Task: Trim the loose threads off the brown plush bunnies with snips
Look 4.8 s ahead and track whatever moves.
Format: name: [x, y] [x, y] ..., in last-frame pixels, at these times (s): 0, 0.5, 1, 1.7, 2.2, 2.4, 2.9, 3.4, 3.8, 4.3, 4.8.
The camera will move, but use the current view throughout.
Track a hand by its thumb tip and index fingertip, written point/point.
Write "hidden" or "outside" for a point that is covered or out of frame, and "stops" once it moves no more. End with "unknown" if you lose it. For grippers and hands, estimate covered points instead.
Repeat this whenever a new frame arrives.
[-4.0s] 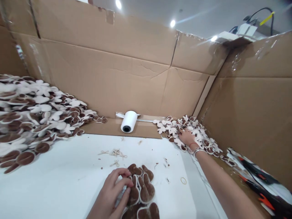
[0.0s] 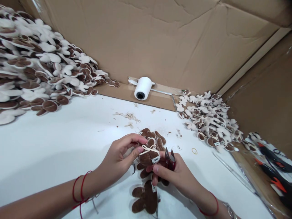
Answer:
red-handled thread snips: [170, 161] [168, 162] [163, 177] [176, 166] [174, 163] [170, 165] [167, 167] [162, 176] [168, 182] [176, 175] [174, 161]
brown plush bunny with white back: [149, 154] [151, 155] [155, 176] [171, 194] [163, 180] [158, 177] [150, 169] [150, 182] [155, 201] [164, 204] [155, 163]
cream string bow: [149, 149] [151, 152] [151, 158] [150, 171] [142, 133] stops
small white label tag: [156, 160] [158, 162] [159, 180] [169, 176] [176, 173] [168, 174] [154, 163] [151, 166] [149, 169] [146, 173] [154, 164]
left hand: [141, 148]/[146, 145] [149, 163]/[152, 150] [149, 173]/[146, 180] [156, 169]/[142, 189] [135, 130]/[132, 113] [145, 154]/[156, 143] [148, 163]/[156, 160] [146, 170]/[142, 181] [151, 185]/[141, 191] [144, 159]/[131, 166] [153, 159]/[149, 174]
right hand: [149, 168]/[148, 168] [150, 162]/[150, 170] [138, 188]/[150, 188] [165, 186]/[167, 197] [164, 189]/[165, 191] [151, 188]/[159, 191] [147, 178]/[156, 182] [142, 184]/[152, 193] [151, 197]/[162, 207] [166, 192]/[170, 201] [152, 166]/[164, 171]

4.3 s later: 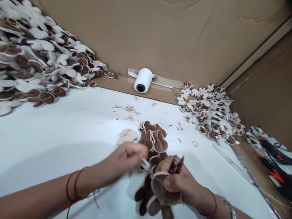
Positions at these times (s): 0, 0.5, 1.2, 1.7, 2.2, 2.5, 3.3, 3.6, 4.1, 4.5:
red-handled thread snips: [176, 166] [174, 152] [191, 142] [185, 144] [185, 141] [186, 142] [231, 140] [188, 138] [163, 163] [164, 164]
brown plush bunny with white back: [163, 193] [155, 154] [142, 124] [133, 119] [145, 115] [142, 110] [136, 115] [148, 137] [154, 161] [154, 164]
small white label tag: [145, 164] [154, 155] hidden hidden hidden hidden [142, 125] stops
left hand: [143, 150]/[130, 157] [153, 150]/[148, 165] [140, 129]/[142, 127] [132, 136]/[137, 121] [150, 123]/[150, 117] [142, 116]/[145, 109] [140, 123]/[136, 115] [148, 143]/[151, 133] [150, 165]/[159, 157] [149, 165]/[161, 160]
right hand: [165, 182]/[169, 190] [152, 157]/[163, 161] [182, 127]/[183, 140] [177, 131]/[172, 133] [177, 131]/[173, 132] [177, 131]/[173, 133] [233, 120]/[232, 128] [192, 131]/[180, 146] [164, 158]/[169, 183] [163, 157]/[171, 185]

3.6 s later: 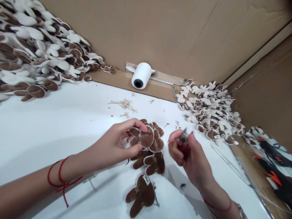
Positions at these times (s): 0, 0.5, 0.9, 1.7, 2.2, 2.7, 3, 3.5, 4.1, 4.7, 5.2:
red-handled thread snips: [184, 139] [157, 165] [157, 166] [153, 172] [153, 169] [151, 170] [149, 171] [148, 172] [159, 161] [156, 165] [153, 170]
brown plush bunny with white back: [142, 136] [148, 163] [147, 166] [145, 174] [146, 174] [146, 176] [145, 178] [145, 179] [147, 158] [147, 164] [145, 171]
left hand: [141, 143]/[145, 132] [143, 166]/[153, 158] [141, 167]/[155, 161] [139, 174]/[154, 170] [149, 180]/[155, 175] [151, 181]/[154, 179] [150, 184]/[153, 184] [149, 184]/[150, 186] [152, 169]/[159, 152] [152, 175]/[152, 166] [155, 181]/[149, 174]
right hand: [189, 132]/[175, 148] [157, 160]/[162, 187] [156, 159]/[164, 188] [150, 167]/[159, 193] [151, 161]/[160, 192] [148, 163]/[159, 193] [147, 168]/[157, 194] [146, 167]/[157, 192] [155, 156]/[167, 182] [154, 160]/[164, 189] [151, 167]/[160, 195]

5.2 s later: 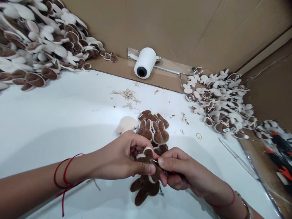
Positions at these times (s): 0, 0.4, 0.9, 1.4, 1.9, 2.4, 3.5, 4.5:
red-handled thread snips: [158, 163] [155, 164] [152, 167] [154, 166] [153, 168] [152, 170] [182, 148] [181, 147]
brown plush bunny with white back: [149, 163] [149, 165] [145, 166] [144, 164] [145, 166] [145, 167] [155, 152] [155, 157]
left hand: [160, 174]/[153, 166] [162, 180]/[153, 172] [154, 176]/[144, 174] [154, 173]/[146, 167] [154, 178]/[148, 173] [153, 178]/[148, 174] [160, 156]/[158, 149] [159, 160]/[149, 160]
right hand: [155, 159]/[165, 187] [154, 161]/[163, 189] [150, 165]/[164, 191] [152, 162]/[162, 189] [151, 166]/[162, 193] [149, 165]/[163, 192] [158, 151]/[162, 156] [158, 151]/[162, 157]

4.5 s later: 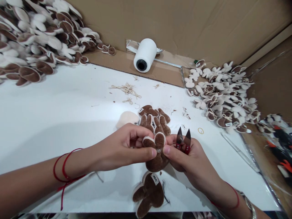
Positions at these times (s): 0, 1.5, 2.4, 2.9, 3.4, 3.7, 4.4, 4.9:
red-handled thread snips: [183, 142] [166, 150] [163, 150] [164, 150] [164, 149] [164, 148] [163, 145] [177, 133]
brown plush bunny with white back: [156, 151] [155, 144] [154, 146] [156, 147] [157, 147] [157, 147] [154, 144] [156, 145]
left hand: [161, 154]/[150, 155] [158, 145]/[151, 155] [150, 143]/[144, 157] [155, 144]/[147, 159] [156, 144]/[146, 159] [157, 145]/[145, 160] [154, 143]/[141, 156] [154, 144]/[141, 154]
right hand: [159, 145]/[164, 151] [166, 144]/[172, 143] [162, 146]/[171, 145] [162, 145]/[171, 144] [163, 146]/[172, 143] [163, 145]/[172, 144] [161, 142]/[170, 143] [167, 139]/[168, 134]

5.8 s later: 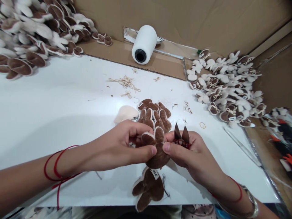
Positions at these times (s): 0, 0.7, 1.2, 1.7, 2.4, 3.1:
red-handled thread snips: [182, 137] [184, 136] [182, 134] [172, 147] [165, 150] [164, 146]
brown plush bunny with white back: [156, 148] [160, 130] [157, 137] [148, 134] [148, 135] [146, 133]
left hand: [157, 150]/[154, 155] [159, 141]/[157, 141] [160, 150]/[160, 130] [148, 138]/[142, 141] [146, 137]/[139, 141] [146, 135]/[135, 143]
right hand: [158, 145]/[163, 150] [157, 142]/[162, 135] [164, 134]/[166, 143] [173, 134]/[161, 128] [160, 141]/[159, 133] [165, 137]/[170, 136]

